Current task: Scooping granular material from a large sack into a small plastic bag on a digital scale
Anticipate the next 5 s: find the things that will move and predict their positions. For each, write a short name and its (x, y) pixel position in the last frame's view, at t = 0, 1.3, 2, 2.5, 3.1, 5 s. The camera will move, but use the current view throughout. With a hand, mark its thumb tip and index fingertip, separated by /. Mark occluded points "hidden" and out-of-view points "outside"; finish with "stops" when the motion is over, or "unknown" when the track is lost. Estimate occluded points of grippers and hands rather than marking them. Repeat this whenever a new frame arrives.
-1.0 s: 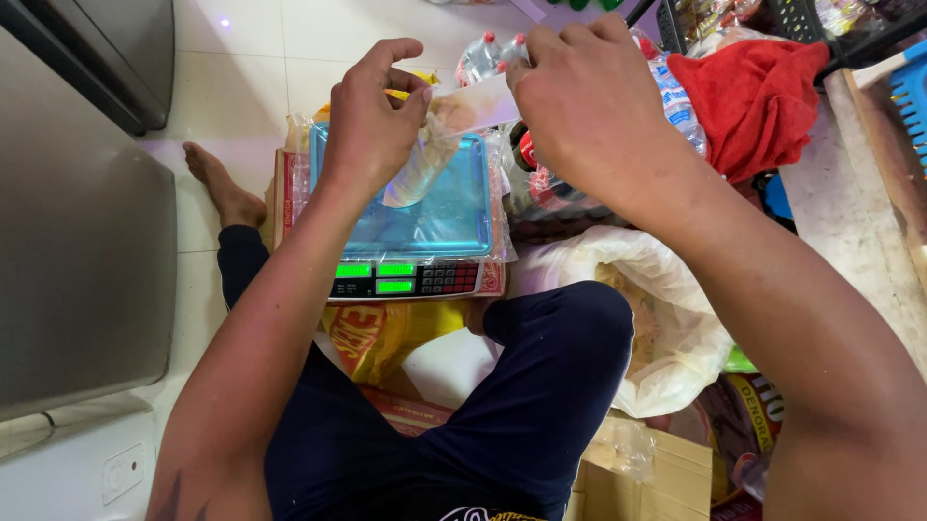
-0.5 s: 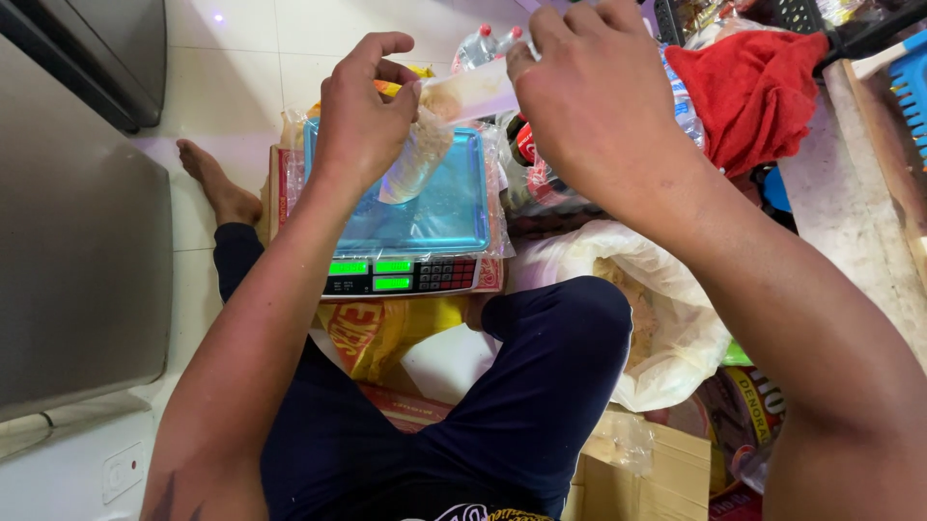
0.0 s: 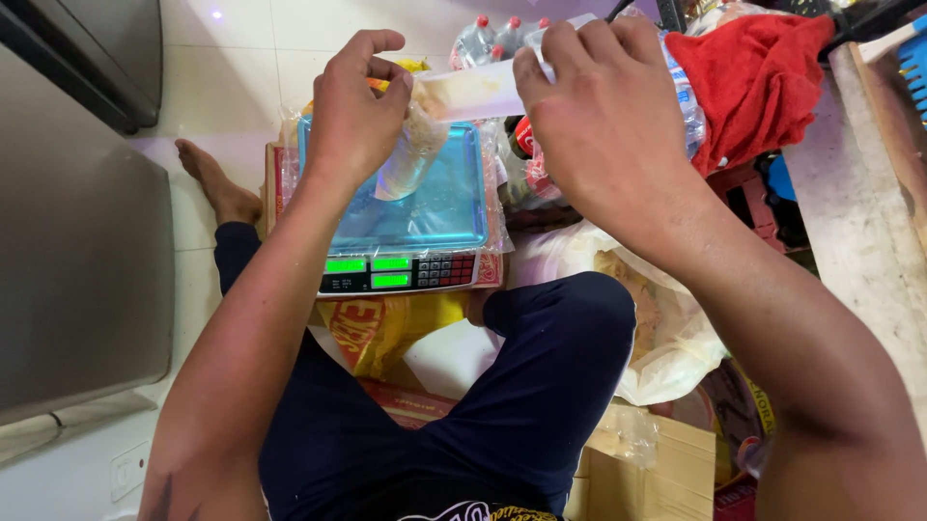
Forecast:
white plastic scoop: (492, 88) (574, 145) (572, 143) (578, 142) (571, 145) (595, 308)
small clear plastic bag of tan granules: (411, 146) (437, 146) (443, 144) (442, 139) (439, 142) (287, 154)
left hand: (402, 83)/(400, 44) (440, 91)/(473, 59) (417, 90)/(425, 87) (429, 50)/(430, 41) (446, 88)/(487, 25) (197, 308)/(240, 314)
right hand: (538, 94)/(535, 42) (591, 200)/(610, 166) (594, 202)/(611, 166) (599, 204)/(614, 166) (593, 205)/(609, 169) (604, 333)/(606, 335)

